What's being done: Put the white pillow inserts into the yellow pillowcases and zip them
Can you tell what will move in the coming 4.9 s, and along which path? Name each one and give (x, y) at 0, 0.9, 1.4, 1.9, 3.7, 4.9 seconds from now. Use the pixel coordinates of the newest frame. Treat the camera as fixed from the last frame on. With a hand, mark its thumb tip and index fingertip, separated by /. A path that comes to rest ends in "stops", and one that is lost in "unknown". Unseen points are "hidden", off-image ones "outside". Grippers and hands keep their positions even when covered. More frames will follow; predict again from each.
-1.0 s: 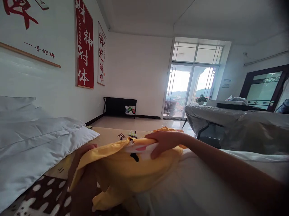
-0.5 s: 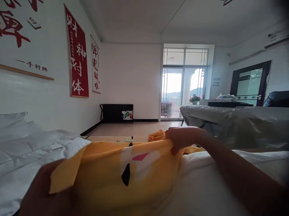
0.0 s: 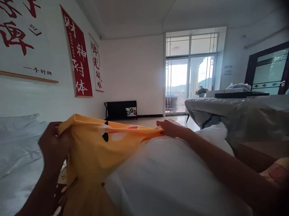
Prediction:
yellow cartoon pillowcase: (97, 153) (113, 174) (121, 185) (119, 182) (116, 164) (91, 163)
white pillow insert: (165, 177) (163, 159) (165, 163) hidden (172, 177) (160, 195)
right hand: (161, 129)/(159, 127) (150, 177)/(144, 174) (155, 188)/(152, 190) unknown

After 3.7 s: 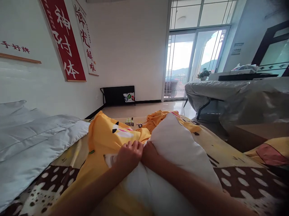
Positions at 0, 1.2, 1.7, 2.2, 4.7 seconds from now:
yellow cartoon pillowcase: (111, 150) (83, 152) (80, 135) (93, 136) (132, 125)
white pillow insert: (167, 159) (157, 178) (155, 158) (154, 157) (134, 156)
left hand: (136, 147)/(138, 145) (59, 146)/(61, 155) (51, 137)/(53, 150) (111, 153)/(112, 143) (97, 149)/(96, 144)
right hand: (139, 150)/(139, 153) (147, 134)/(157, 134) (147, 104)/(159, 108) (147, 118)/(151, 121) (141, 172)/(137, 168)

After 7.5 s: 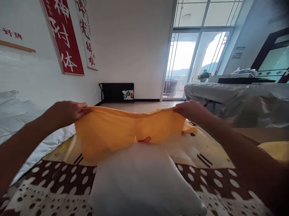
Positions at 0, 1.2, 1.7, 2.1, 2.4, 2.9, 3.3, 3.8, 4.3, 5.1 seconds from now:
white pillow insert: (140, 180) (137, 161) (136, 154) (135, 147) (134, 150) (140, 154) (146, 163) (147, 174) (141, 165) (137, 156)
right hand: (173, 111)/(177, 114) (162, 150)/(159, 149) unknown

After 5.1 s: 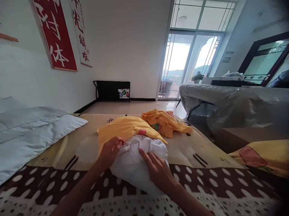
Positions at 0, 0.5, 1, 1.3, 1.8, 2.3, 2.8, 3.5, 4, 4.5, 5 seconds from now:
yellow cartoon pillowcase: (124, 129) (121, 131) (122, 130) (123, 130) (121, 133) (120, 136) (120, 132) (121, 123) (113, 107) (122, 116) (117, 116)
white pillow insert: (138, 162) (139, 170) (139, 163) (138, 167) (143, 157) (145, 162) (148, 147) (142, 137) (148, 151) (141, 154) (136, 157)
left hand: (123, 141)/(125, 143) (126, 141)/(127, 139) (125, 140)/(123, 140) (126, 138)/(127, 135) (113, 154)/(117, 148) (125, 163)/(125, 162) (125, 154)/(125, 154) (115, 137)/(115, 134) (115, 113)/(117, 107) (132, 127)/(132, 126) (134, 127)/(136, 125)
right hand: (150, 162)/(140, 150) (147, 192)/(131, 172) (137, 146)/(126, 141) (134, 149)/(131, 148) (144, 139)/(144, 140) (141, 164)/(140, 145) (132, 151)/(129, 148) (148, 132)/(141, 122) (152, 135)/(145, 114) unknown

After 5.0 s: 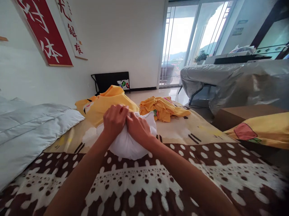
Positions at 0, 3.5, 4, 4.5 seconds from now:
yellow cartoon pillowcase: (107, 103) (125, 126) (126, 122) (117, 125)
white pillow insert: (129, 137) (133, 157) (112, 167) (108, 168)
left hand: (123, 111)/(126, 109) (114, 138)/(119, 137) (98, 135)/(100, 135) (98, 139)/(103, 134)
right hand: (129, 120)/(125, 116) (76, 199)/(93, 186) (112, 153)/(114, 154) (106, 148)/(102, 138)

